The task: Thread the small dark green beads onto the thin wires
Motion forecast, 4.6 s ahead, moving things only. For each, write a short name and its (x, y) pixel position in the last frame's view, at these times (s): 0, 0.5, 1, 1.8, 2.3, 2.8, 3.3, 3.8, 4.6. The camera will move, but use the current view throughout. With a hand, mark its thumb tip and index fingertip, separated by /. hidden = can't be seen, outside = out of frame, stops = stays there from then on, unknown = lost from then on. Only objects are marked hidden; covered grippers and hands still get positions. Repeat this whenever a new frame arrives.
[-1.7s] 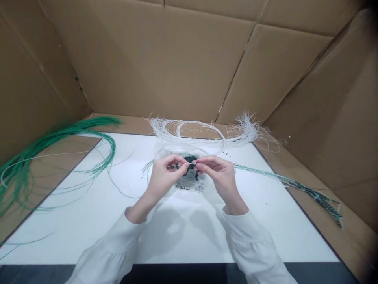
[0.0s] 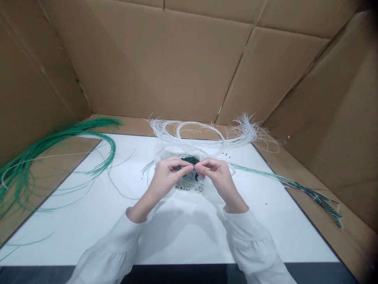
thin green wire: (193, 166) (192, 164) (181, 160) (185, 161) (188, 161) (190, 162) stops
left hand: (192, 168)/(193, 170) (193, 171)/(192, 167) (182, 160)/(182, 159) (186, 164)/(183, 168) (188, 161)/(190, 161) (190, 163)/(189, 164) (193, 165)/(191, 169) (193, 165)/(192, 168) (190, 165)/(189, 167)
right hand: (195, 167)/(196, 169) (198, 162)/(199, 165) (196, 175)/(192, 179) (192, 166)/(190, 164) (197, 164)/(197, 161) (199, 164)/(198, 161) (198, 166)/(197, 163) (198, 167)/(199, 162) (197, 168)/(192, 161)

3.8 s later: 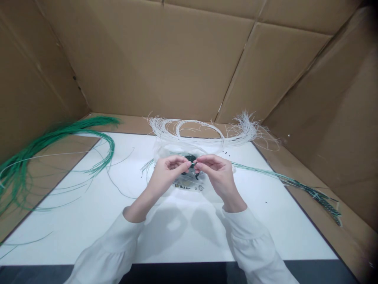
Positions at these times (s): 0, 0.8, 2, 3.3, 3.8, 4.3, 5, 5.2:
thin green wire: (191, 163) (189, 163) (190, 163) (191, 161) (190, 162) (185, 161) stops
left hand: (192, 164)/(191, 167) (189, 164)/(188, 166) (189, 164)/(189, 167) (187, 168)/(187, 160) (189, 163)/(188, 166) (184, 160)/(186, 163) (183, 162)/(185, 164) (182, 162)/(185, 167)
right hand: (197, 165)/(198, 161) (196, 167)/(191, 159) (195, 166)/(191, 166) (199, 160)/(197, 163) (194, 163)/(191, 165) unknown

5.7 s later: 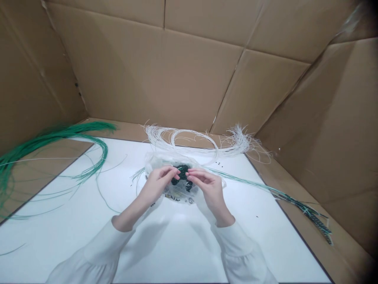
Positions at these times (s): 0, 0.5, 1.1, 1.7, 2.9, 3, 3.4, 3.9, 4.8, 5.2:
thin green wire: (180, 172) (183, 176) (184, 176) (185, 178) (185, 178) (185, 178) (185, 178) (186, 178) stops
left hand: (178, 170)/(181, 175) (179, 172)/(179, 168) (182, 175)/(185, 182) (186, 178)/(186, 182) (185, 177)/(185, 182) (185, 177)/(185, 182) (185, 176)/(183, 180) (186, 176)/(184, 181) (189, 178)/(186, 182) (190, 178)/(187, 182)
right hand: (190, 177)/(189, 175) (190, 178)/(192, 173) (192, 178)/(196, 172) (189, 179)/(193, 175) (190, 179)/(193, 175) (190, 180)/(193, 176) (192, 181)/(192, 177) (191, 180)/(194, 177) (194, 178)/(198, 174) (194, 178)/(198, 174)

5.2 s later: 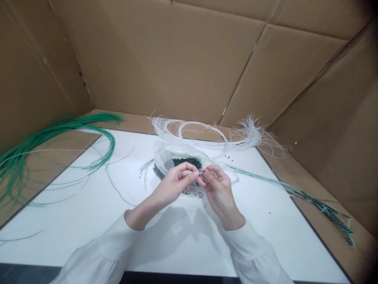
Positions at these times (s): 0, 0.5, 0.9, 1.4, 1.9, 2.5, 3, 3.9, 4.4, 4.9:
thin green wire: (198, 174) (197, 172) (196, 173) (195, 174) (195, 175) (195, 174) (195, 174) (194, 172) (194, 168) (193, 168)
left hand: (201, 172)/(197, 176) (198, 171)/(196, 175) (197, 172)/(194, 176) (195, 172)/(192, 175) (194, 173)/(191, 175) (194, 173)/(192, 177) (195, 173)/(193, 177) (192, 174)/(191, 177) (191, 171)/(193, 175) (189, 170)/(190, 174)
right hand: (205, 172)/(208, 168) (202, 174)/(204, 170) (199, 174)/(201, 170) (201, 174)/(205, 171) (201, 174)/(204, 172) (201, 175)/(203, 172) (200, 175)/(198, 174) (201, 172)/(200, 176) (204, 167)/(197, 170) (199, 180)/(195, 185)

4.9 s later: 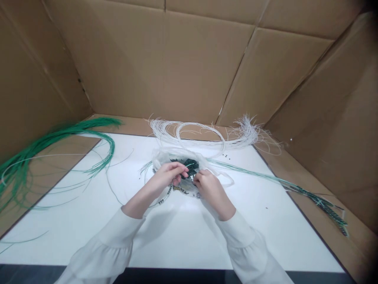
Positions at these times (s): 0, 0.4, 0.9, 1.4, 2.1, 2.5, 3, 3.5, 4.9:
right hand: (198, 179)/(194, 185) (197, 177)/(192, 181) (193, 172)/(191, 170) (196, 171)/(195, 167) (196, 173)/(197, 169) (196, 172)/(199, 168) (197, 172)/(198, 169) (198, 173)/(196, 169) (200, 172)/(200, 168)

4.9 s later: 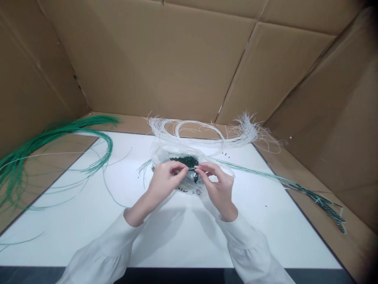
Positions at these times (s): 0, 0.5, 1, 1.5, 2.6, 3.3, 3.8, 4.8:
right hand: (200, 171)/(200, 166) (199, 171)/(197, 167) (198, 171)/(196, 166) (196, 170)/(195, 169) (198, 175)/(193, 178) (196, 175)/(192, 178) (197, 169)/(197, 165) (198, 171)/(197, 168)

